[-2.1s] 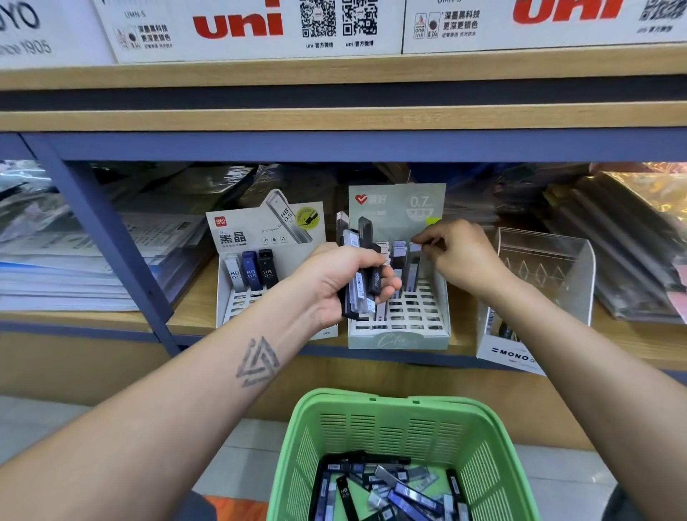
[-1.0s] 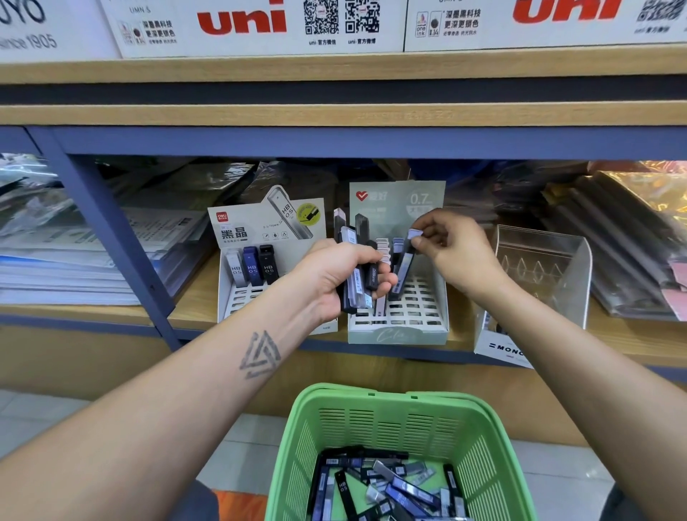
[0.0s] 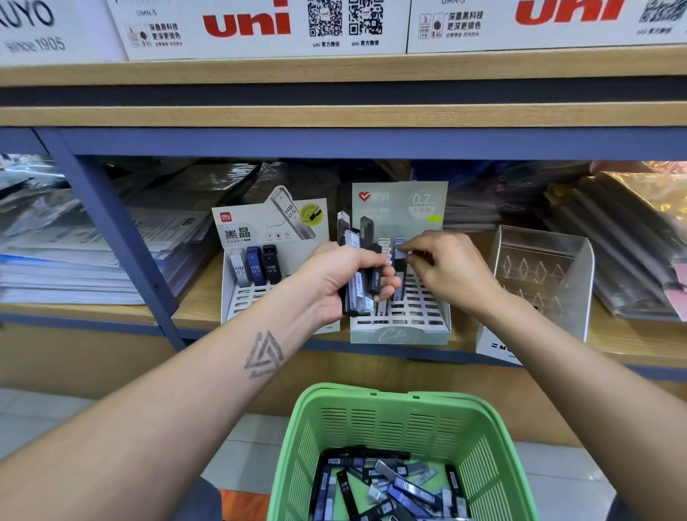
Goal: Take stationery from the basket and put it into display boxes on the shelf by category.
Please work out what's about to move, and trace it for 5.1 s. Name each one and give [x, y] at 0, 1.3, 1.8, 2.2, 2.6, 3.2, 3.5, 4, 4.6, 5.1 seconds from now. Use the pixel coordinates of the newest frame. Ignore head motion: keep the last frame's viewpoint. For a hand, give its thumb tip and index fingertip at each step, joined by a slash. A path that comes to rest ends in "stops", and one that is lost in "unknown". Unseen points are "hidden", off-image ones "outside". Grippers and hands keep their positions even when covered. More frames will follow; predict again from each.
bunch of pencil lead cases: [359, 266] [408, 282] [459, 292] [454, 296] [456, 302] [446, 309] [419, 301] [358, 262] [312, 265] [304, 261]
black MONO lead case: hidden [459, 273] [542, 287] [519, 319] [516, 318] [511, 316] stops
light-blue-capped lead case: hidden hidden hidden hidden hidden [475, 310] [461, 290] [396, 255] [371, 268] [364, 275]
left hand: [387, 266]/[389, 269] [441, 293]/[437, 280] [492, 306]/[486, 293] [484, 312]/[480, 298] [485, 319]/[482, 305] [489, 312]/[492, 319] [459, 299]/[459, 303] [391, 243]/[393, 254] [340, 248]/[334, 254] [329, 248]/[324, 252]
right hand: [411, 252]/[400, 243] [486, 267]/[476, 255] [558, 278]/[554, 266] [528, 310]/[521, 304] [534, 314]/[521, 307] [494, 267]/[498, 266] [481, 254]/[484, 249] [406, 265]/[398, 254] [372, 244]/[368, 225] [361, 258]/[356, 242]

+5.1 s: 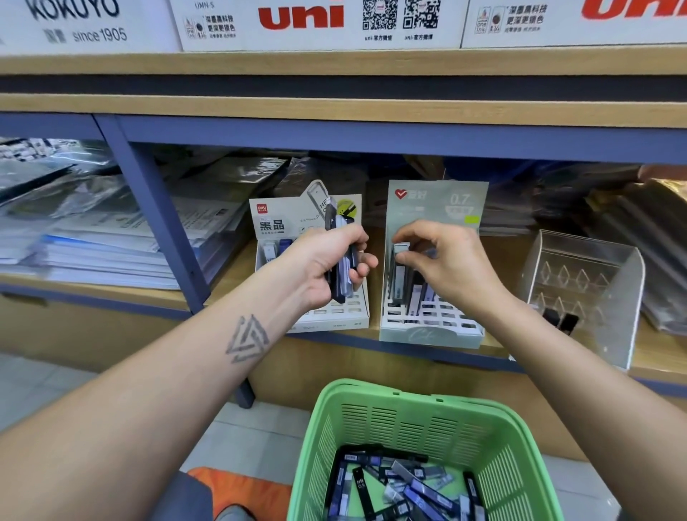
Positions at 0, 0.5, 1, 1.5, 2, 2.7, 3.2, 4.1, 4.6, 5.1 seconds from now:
bunch of pencil lead cases: [341, 256] [343, 257] [351, 261] [357, 268] [379, 271] [359, 267] [420, 269] [496, 316] [499, 321] [505, 319]
black MONO lead case: hidden hidden hidden hidden [410, 259] [442, 247] [495, 275] [561, 328] [556, 328] hidden
left hand: [367, 245]/[362, 248] [369, 246]/[366, 250] [376, 249]/[373, 254] [392, 260]/[392, 262] [420, 275]/[421, 272] [396, 254]/[390, 260] [450, 253]/[459, 263] [528, 311]/[523, 314] [532, 317]/[526, 319] [546, 311]/[547, 325]
right hand: [397, 256]/[393, 240] [400, 254]/[396, 246] [403, 249]/[398, 247] [411, 240]/[399, 235] [414, 249]/[416, 256] [462, 233]/[461, 228] [511, 257]/[510, 249] [566, 318]/[563, 311] [567, 333]/[567, 327] [536, 305]/[532, 305]

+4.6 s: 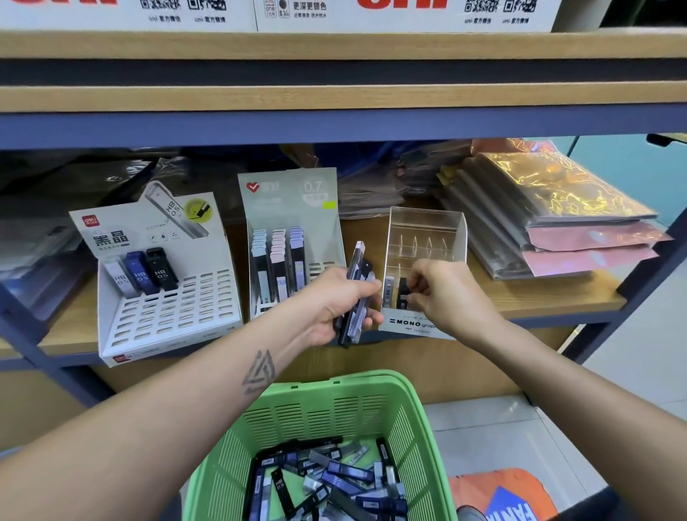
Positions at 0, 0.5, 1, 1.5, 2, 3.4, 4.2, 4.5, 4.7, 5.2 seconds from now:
bunch of pencil lead cases: [355, 297] [353, 294] [295, 279] [195, 297] [69, 318] [20, 299] [70, 289] [77, 285] [62, 283] [57, 275]
silver HB lead case: hidden [367, 309] [327, 268] [225, 273] [128, 265] [94, 282] hidden hidden hidden hidden
black HB lead case: hidden hidden [296, 288] hidden hidden [14, 314] [81, 292] [96, 289] [128, 269] [122, 268]
black HB lead case: hidden hidden hidden hidden hidden [9, 280] [83, 272] [92, 271] [74, 266] [67, 268]
pink-capped lead case: hidden [343, 279] [288, 259] hidden hidden outside [57, 292] [63, 289] [52, 288] [46, 273]
left hand: [381, 287]/[378, 290] [382, 280]/[390, 292] [339, 263]/[339, 275] [225, 263]/[235, 291] [86, 302]/[85, 300] [40, 288]/[65, 296] [108, 297]/[105, 289] [115, 295]/[112, 283] [100, 288]/[104, 291] [81, 280]/[82, 283]
right hand: [415, 295]/[412, 290] [379, 276]/[376, 276] [349, 239]/[340, 234] [252, 251]/[247, 235] [155, 244]/[149, 234] [116, 267]/[106, 265] [137, 257]/[123, 252] [145, 260]/[143, 248] [168, 245]/[159, 231] [146, 245]/[139, 237]

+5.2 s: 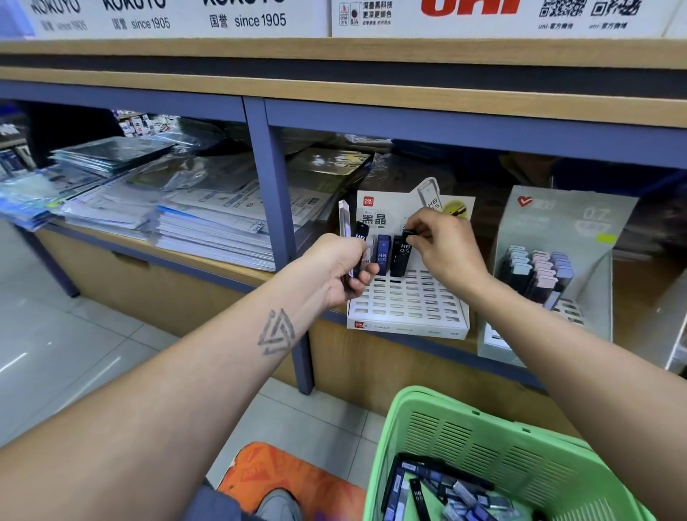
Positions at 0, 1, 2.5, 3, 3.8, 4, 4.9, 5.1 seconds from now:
bunch of pencil lead cases: [352, 245] [359, 259] hidden hidden hidden hidden hidden hidden
black HB lead case: [403, 254] [395, 268] hidden hidden hidden hidden hidden hidden
black HB lead case: [360, 242] [377, 248] [399, 262] [396, 264] stops
pink-capped lead case: [346, 242] [358, 257] [358, 265] [383, 265] [523, 289] [529, 297] [515, 305] [513, 307]
left hand: [363, 254]/[369, 257] [372, 257]/[382, 262] [361, 255]/[371, 262] [392, 252]/[401, 262] [541, 312]/[539, 307] [558, 325]/[554, 321] [509, 278]/[550, 264] [506, 281]/[546, 263]
right hand: [410, 236]/[406, 227] [400, 221]/[393, 224] [413, 251]/[400, 243] [422, 231]/[412, 225] [594, 270]/[594, 243] [606, 268]/[607, 254] [566, 282]/[572, 274] [562, 290]/[569, 284]

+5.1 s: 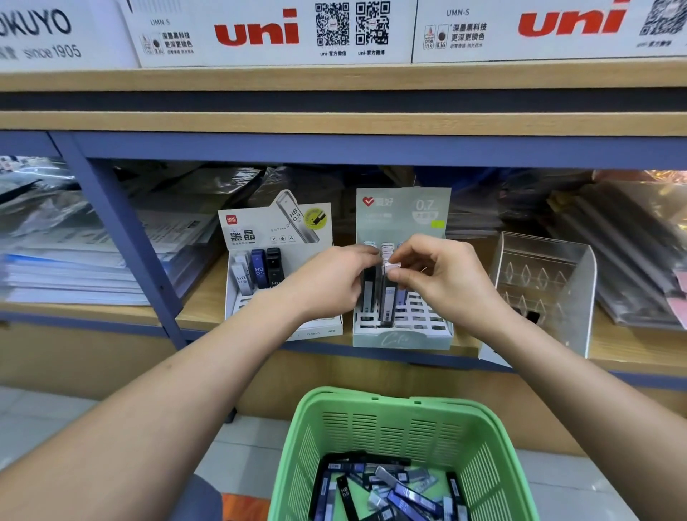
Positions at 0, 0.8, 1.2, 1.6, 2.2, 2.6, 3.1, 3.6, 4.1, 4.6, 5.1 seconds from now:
handful of mixed lead cases: hidden hidden hidden hidden [388, 520] [388, 520] [388, 520] [385, 507] [369, 515] outside [381, 518]
left hand: [351, 274]/[385, 252] [350, 275]/[382, 245] [348, 273]/[380, 244] [345, 363]/[358, 356] outside/[363, 520] outside/[355, 519] outside/[371, 515] outside [378, 505]/[357, 501] [392, 494]/[359, 499] [402, 479]/[369, 499]
right hand: [389, 274]/[392, 269] [393, 278]/[388, 270] [399, 269]/[391, 255] [399, 385]/[387, 393] outside/[427, 493] outside/[419, 485] outside/[409, 501] [410, 519]/[414, 503] [404, 510]/[409, 500] outside outside/[383, 513]

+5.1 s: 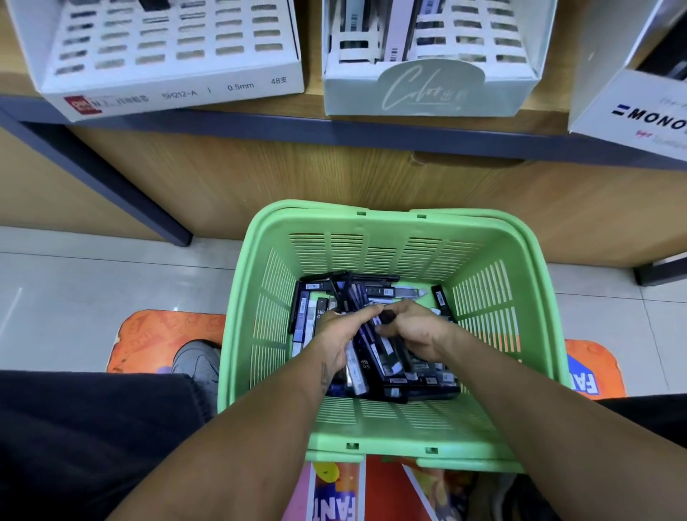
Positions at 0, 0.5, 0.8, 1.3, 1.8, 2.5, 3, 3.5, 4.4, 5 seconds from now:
handful of mixed lead cases: [369, 341] [371, 348] [379, 351] [375, 350] [377, 362] [370, 343] [371, 357] [375, 357] [372, 354] [387, 336]
left hand: [394, 299]/[354, 313] [393, 324]/[368, 319] [399, 324]/[376, 311] [403, 334]/[379, 303] [405, 347]/[380, 319] [395, 334]/[378, 305] [400, 352]/[386, 327] [378, 297]/[394, 328] [399, 345]/[370, 322] [424, 321]/[402, 290]
right hand: [376, 336]/[369, 325] [393, 323]/[385, 314] [394, 301]/[392, 283] [388, 282]/[380, 278] [372, 304]/[369, 294] [380, 296]/[373, 287] [374, 314]/[365, 300] [384, 317]/[372, 309] [380, 301]/[366, 300] [414, 275]/[405, 264]

